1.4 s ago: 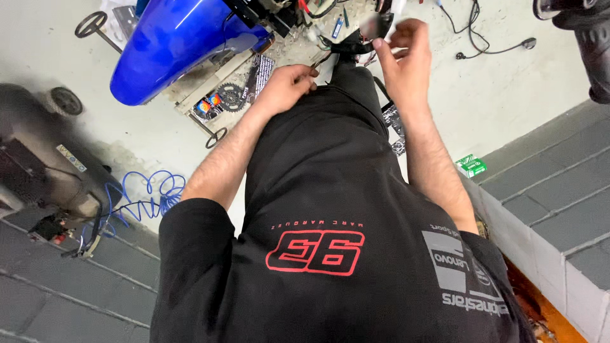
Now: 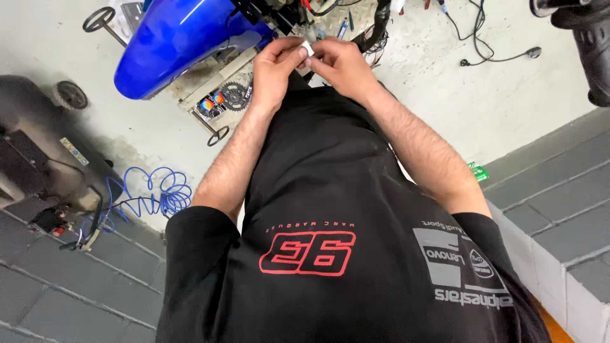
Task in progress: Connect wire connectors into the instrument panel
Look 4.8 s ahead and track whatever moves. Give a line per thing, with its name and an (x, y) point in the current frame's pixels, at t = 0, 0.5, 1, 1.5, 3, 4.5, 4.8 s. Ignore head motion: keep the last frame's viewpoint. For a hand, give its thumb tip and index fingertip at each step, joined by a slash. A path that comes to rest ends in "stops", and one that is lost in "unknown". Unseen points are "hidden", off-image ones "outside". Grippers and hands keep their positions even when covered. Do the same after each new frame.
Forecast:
black wrapped wiring harness: (377, 33) (377, 33) (377, 33) (377, 33) (376, 45) (363, 45) (363, 42)
white plastic wire connector: (307, 49) (303, 38) (301, 42) (304, 39) (294, 40) stops
left hand: (305, 52)/(302, 44) (300, 44)/(302, 38) (280, 26)/(282, 25) (283, 22)/(288, 15) (327, 62)/(320, 53) (314, 57)/(318, 63) (315, 71)/(319, 79)
right hand: (307, 61)/(306, 56) (305, 51)/(307, 33) (304, 54)/(304, 36) (304, 50)/(304, 32) (343, 69)/(342, 63) (347, 49)/(339, 60) (347, 49)/(343, 60)

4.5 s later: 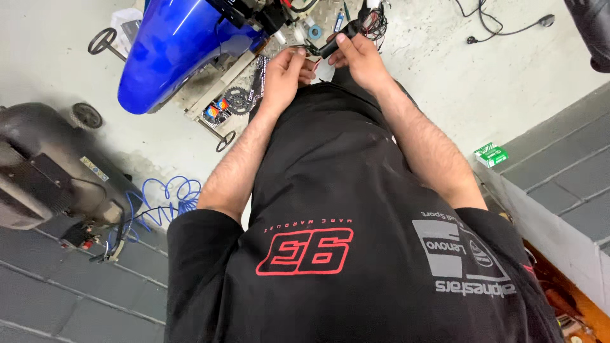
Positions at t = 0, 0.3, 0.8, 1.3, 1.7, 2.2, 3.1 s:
black wrapped wiring harness: (349, 32) (348, 30) (352, 37) (354, 47) (349, 47) (349, 41) (356, 45)
left hand: (304, 51)/(309, 56) (307, 65)/(312, 73) (313, 84)/(314, 90) (310, 46)/(307, 51) (302, 51)/(304, 50) (304, 48)/(303, 55) (320, 60)/(304, 74)
right hand: (337, 38)/(330, 51) (336, 39)/(334, 50) (333, 46)/(331, 51) (333, 68)/(333, 54) (317, 34)/(314, 20) (323, 9)/outside outside/(365, 5)

